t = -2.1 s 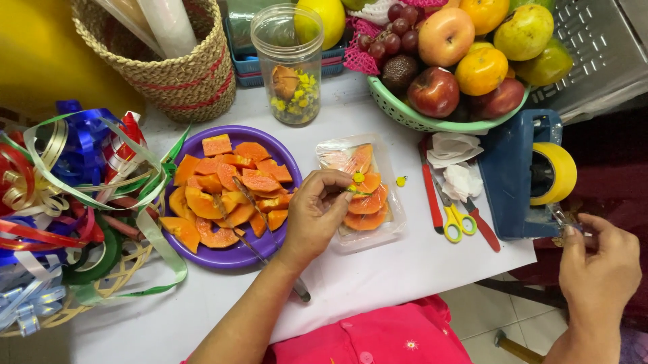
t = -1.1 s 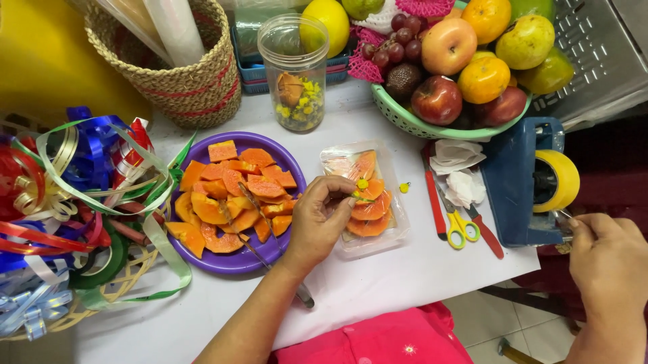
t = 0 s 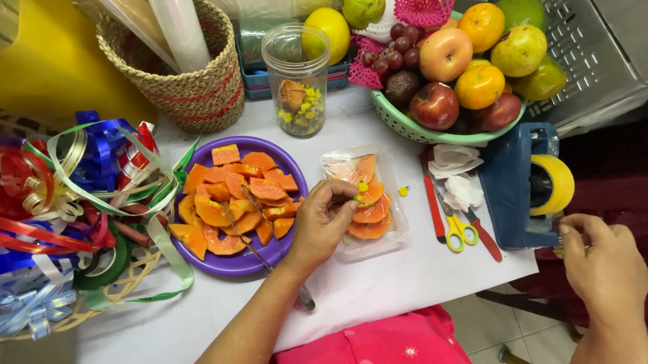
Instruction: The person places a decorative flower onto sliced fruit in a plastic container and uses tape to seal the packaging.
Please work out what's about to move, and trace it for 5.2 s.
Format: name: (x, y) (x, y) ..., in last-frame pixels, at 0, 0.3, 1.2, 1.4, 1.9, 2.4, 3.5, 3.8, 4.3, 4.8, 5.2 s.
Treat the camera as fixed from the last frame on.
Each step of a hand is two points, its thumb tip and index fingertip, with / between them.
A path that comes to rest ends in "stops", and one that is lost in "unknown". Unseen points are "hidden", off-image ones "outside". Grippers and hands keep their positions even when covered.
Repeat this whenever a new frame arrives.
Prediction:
strip of clear tape: (559, 222) (562, 229) (561, 227) (564, 226) (563, 228) (567, 228) (565, 234) (566, 234) stops
right hand: (570, 228)/(568, 223) (579, 230)/(573, 227) (574, 239)/(588, 221) (575, 240)/(589, 231) (573, 243)/(590, 246) (574, 245)/(595, 244) (569, 245)/(594, 254) (570, 245)/(594, 255) (572, 248)/(595, 258) (573, 248)/(595, 255) (574, 247)/(592, 253)

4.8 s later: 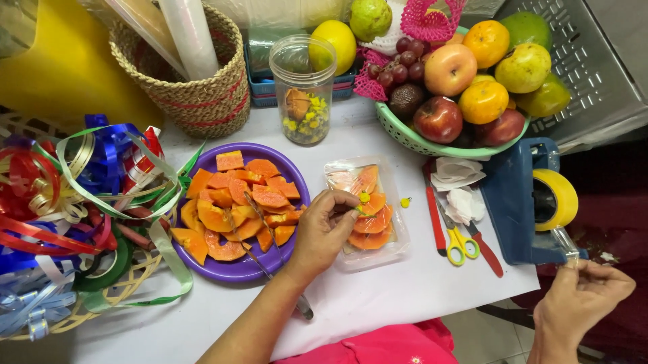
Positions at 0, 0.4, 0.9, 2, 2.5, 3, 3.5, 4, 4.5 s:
small yellow flower sprig: (363, 201) (364, 202) (364, 201) (360, 200) (357, 207) (356, 210) (353, 209) (360, 202) hidden
strip of clear tape: (570, 252) (571, 252) (572, 254) (367, 194) (361, 200) (360, 201) (354, 203) hidden hidden
left hand: (354, 214)/(357, 207) (353, 214)/(357, 208) (351, 212)/(354, 203) (352, 213)/(354, 200) (352, 208)/(353, 199) (350, 208)/(351, 202) (346, 209)/(347, 206) (348, 207)/(349, 201) (336, 200)/(337, 198)
right hand: (574, 265)/(596, 273) (575, 264)/(592, 271) (575, 270)/(594, 275) (371, 199)/(380, 178) (366, 206)/(377, 185) (363, 206)/(376, 189) (358, 208)/(368, 192) (369, 206)/(377, 182) (351, 221)/(360, 189)

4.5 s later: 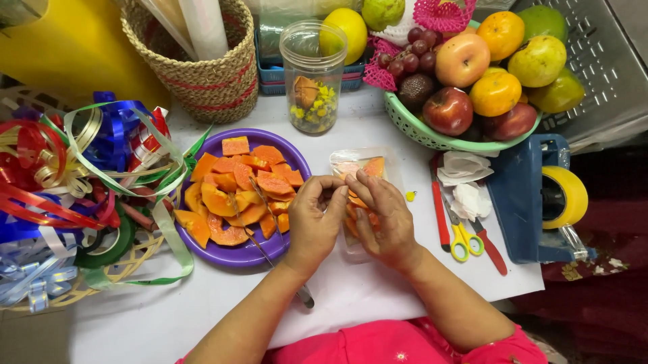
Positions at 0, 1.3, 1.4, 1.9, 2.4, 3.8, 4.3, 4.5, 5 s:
left hand: (342, 188)/(343, 186) (358, 205)/(361, 204) (359, 206)/(362, 205) (359, 204)/(363, 201) (357, 202)/(362, 193) (357, 202)/(360, 190) (358, 202)/(362, 188) (360, 204)/(364, 186) (356, 197)/(360, 184)
right hand: (357, 209)/(368, 176) (367, 202)/(364, 193) (368, 203)/(367, 196) (374, 196)/(373, 191) (376, 192)/(372, 190) (368, 198)/(363, 199) (369, 198)/(364, 198) stops

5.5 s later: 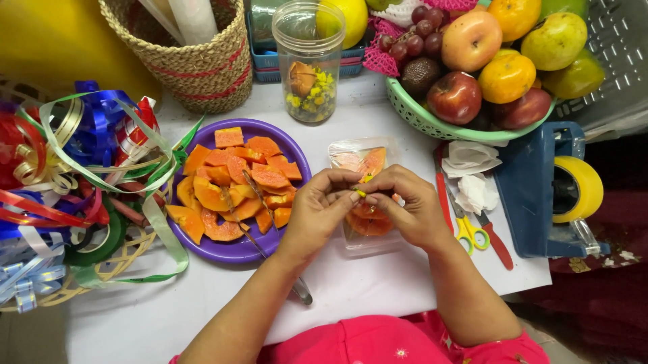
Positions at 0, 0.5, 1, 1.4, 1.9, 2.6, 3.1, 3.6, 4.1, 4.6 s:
left hand: (357, 195)/(358, 173) (360, 194)/(368, 184) (361, 195)/(368, 192) (364, 199)/(367, 194) (354, 189)/(356, 181) (355, 190)/(360, 176) (356, 188)/(362, 178) (352, 186)/(358, 179) (357, 189)/(361, 183) (364, 196)/(366, 186)
right hand: (367, 194)/(363, 190) (367, 194)/(364, 191) (370, 196)/(370, 184) (373, 196)/(371, 185) (368, 196)/(367, 185) (368, 184)/(367, 176) (370, 189)/(376, 175) (370, 193)/(372, 184) (369, 194)/(371, 185) (375, 193)/(382, 178)

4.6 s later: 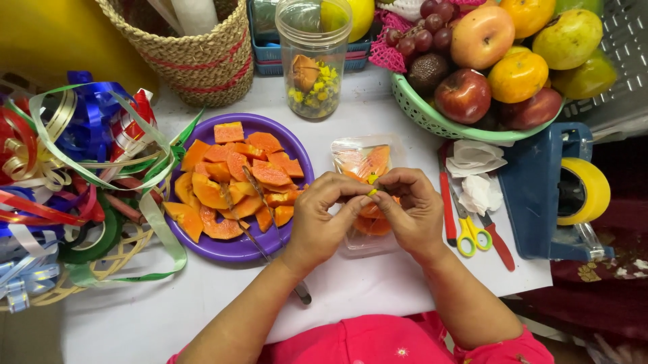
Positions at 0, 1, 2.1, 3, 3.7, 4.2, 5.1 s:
left hand: (369, 196)/(371, 186) (365, 194)/(367, 185) (367, 195)/(365, 189) (363, 190)/(365, 184) (356, 194)/(368, 173) (358, 202)/(373, 177) (362, 207)/(372, 177)
right hand: (379, 193)/(386, 178) (379, 193)/(373, 186) (381, 184)/(380, 177) (369, 194)/(371, 185) (399, 178)/(398, 174) (392, 180)/(391, 181) (385, 180)/(384, 177)

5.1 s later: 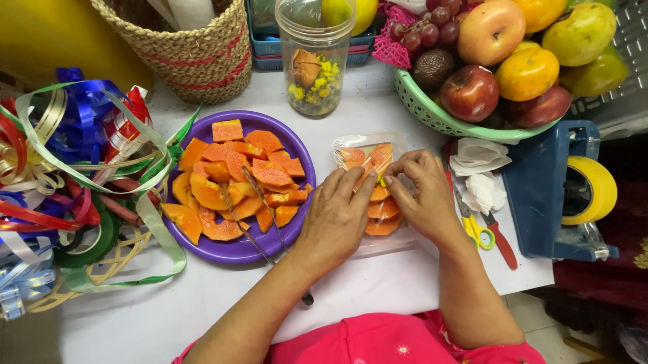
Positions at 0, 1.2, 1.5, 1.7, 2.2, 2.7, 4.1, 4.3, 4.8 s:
right hand: (386, 179)/(386, 175) (383, 185)/(386, 179) (387, 181)/(388, 178) (385, 185)/(388, 181) (383, 184)/(388, 179) (391, 178)/(391, 171) (387, 180)/(388, 177) (398, 174)/(395, 171) (427, 162)/(421, 157)

